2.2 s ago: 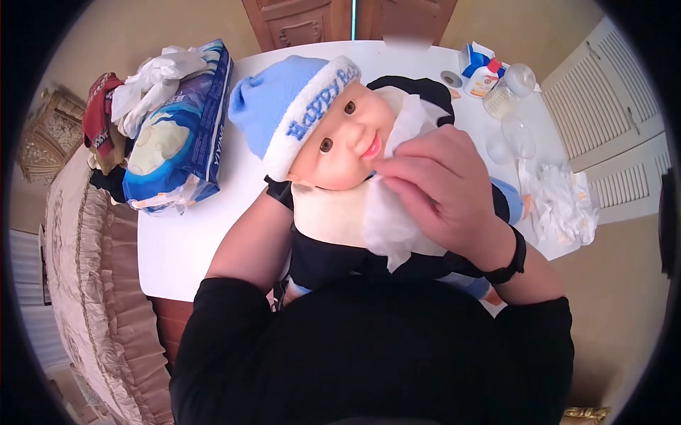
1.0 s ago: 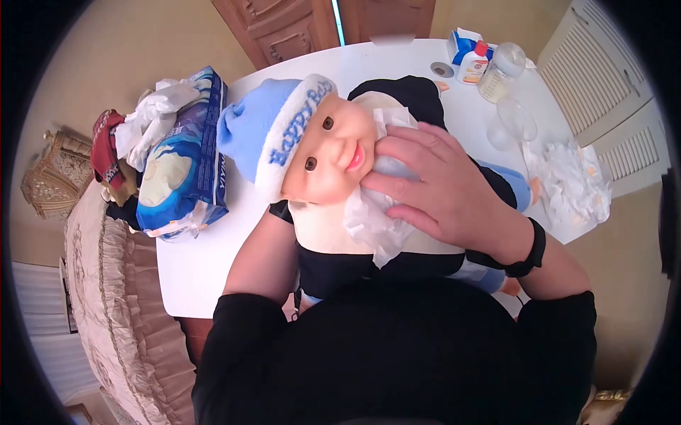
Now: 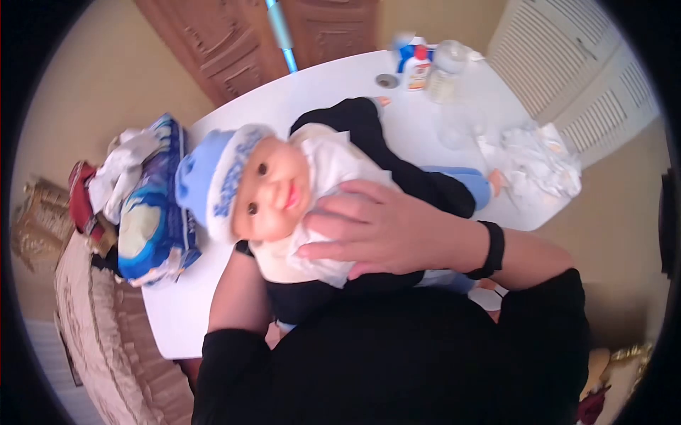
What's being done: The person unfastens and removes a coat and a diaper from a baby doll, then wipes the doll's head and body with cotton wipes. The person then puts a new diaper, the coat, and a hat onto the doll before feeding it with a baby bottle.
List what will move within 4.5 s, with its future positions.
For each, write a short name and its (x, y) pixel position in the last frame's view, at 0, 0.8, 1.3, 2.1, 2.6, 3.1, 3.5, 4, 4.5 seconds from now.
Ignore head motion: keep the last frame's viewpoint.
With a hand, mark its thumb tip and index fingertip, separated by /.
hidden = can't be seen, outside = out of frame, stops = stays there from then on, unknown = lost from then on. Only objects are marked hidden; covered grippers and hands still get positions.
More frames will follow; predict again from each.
white wipe: (335, 186) (339, 214) stops
baby bottle: (445, 76) (444, 77) (443, 79) (416, 44) (285, 97) (289, 110) (289, 110) (293, 114) (296, 112)
clear bottle cap: (451, 55) (451, 51) (448, 52) (420, 2) (273, 61) (280, 73) (283, 74) (282, 77) (285, 11)
right hand: (361, 273)/(311, 252) (436, 58)/(459, 33) (439, 66)/(449, 44) (414, 23)/outside (271, 94)/(266, 52) (268, 105)/(265, 68) (285, 105)/(256, 76) (273, 109)/(272, 70) (276, 39)/(272, 14)

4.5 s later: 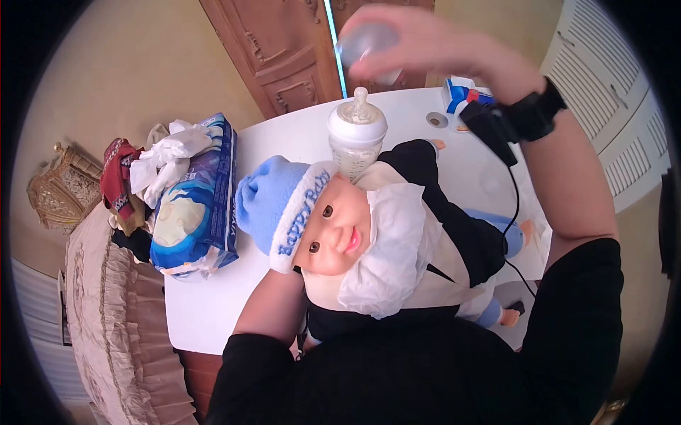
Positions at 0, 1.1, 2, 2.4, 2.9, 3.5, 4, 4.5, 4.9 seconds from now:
baby bottle: (356, 141) (356, 141) (362, 123) (508, 134) (460, 224) (454, 242) (434, 248) (437, 236) (448, 234)
clear bottle cap: (367, 45) (507, 158) stops
right hand: (365, 75)/(357, 46) (525, 127)/(536, 112) (361, 153)/(345, 125) (500, 184)/(478, 126) (458, 268)/(448, 201) (466, 284)/(446, 215) (457, 285)/(434, 216) (462, 268)/(438, 206) (474, 269)/(448, 206)

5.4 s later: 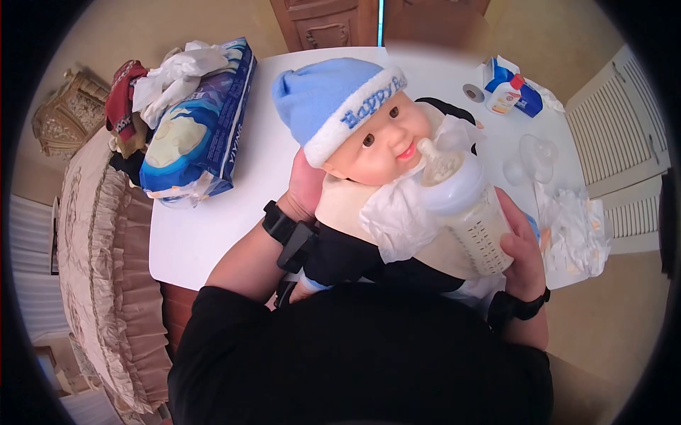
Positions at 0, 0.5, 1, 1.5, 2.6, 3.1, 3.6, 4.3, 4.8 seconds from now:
baby doll with blue hat and black coat: (398, 191) (376, 179) (371, 151) (369, 158) hidden hidden (367, 157) (372, 161) (372, 160)
baby bottle: (464, 209) (437, 184) (431, 142) (432, 155) (444, 153) (449, 153) (452, 152) (455, 152) hidden
left hand: (317, 127)/(355, 119) (300, 118)/(332, 105) (294, 81)/(322, 72) (289, 89)/(326, 76) unknown
right hand: (506, 241)/(475, 185) (475, 228)/(449, 164) (476, 173)/(440, 130) (488, 178)/(449, 138) (527, 192)/(464, 132) (537, 188)/(476, 136) (541, 184)/(479, 133) (545, 185)/(482, 135) unknown

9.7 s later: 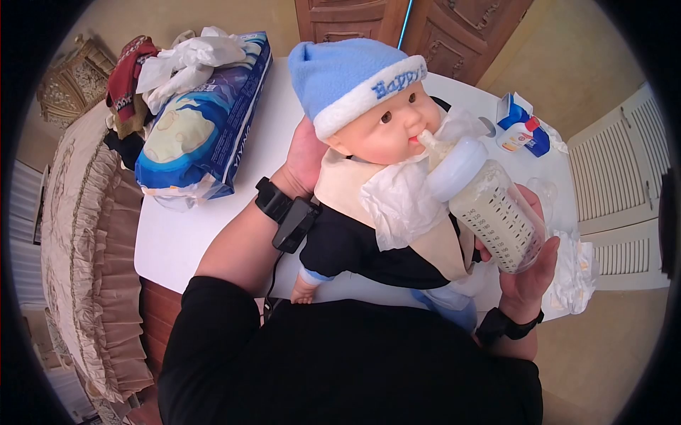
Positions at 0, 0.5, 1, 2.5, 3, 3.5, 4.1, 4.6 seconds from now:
baby bottle: (484, 202) (484, 202) (485, 202) (484, 202) (472, 202) (465, 206) (500, 203) (552, 195)
right hand: (567, 237)/(512, 184) (568, 236)/(513, 183) (568, 236)/(513, 183) (567, 238)/(512, 183) (539, 238)/(493, 187) (517, 236)/(472, 199) (524, 247)/(475, 199) (573, 246)/(531, 178)

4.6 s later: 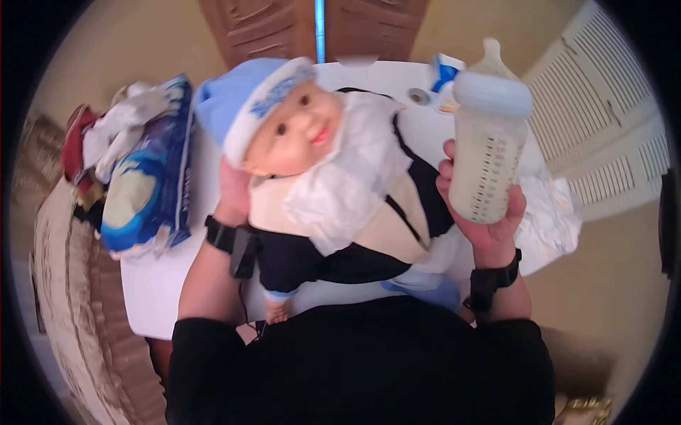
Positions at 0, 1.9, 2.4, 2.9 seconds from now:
baby bottle: (488, 143) (537, 124) (526, 127) (522, 127)
right hand: (528, 191)/(462, 133) (530, 128)/(532, 123) (512, 130)/(522, 124) (519, 141)/(529, 140)

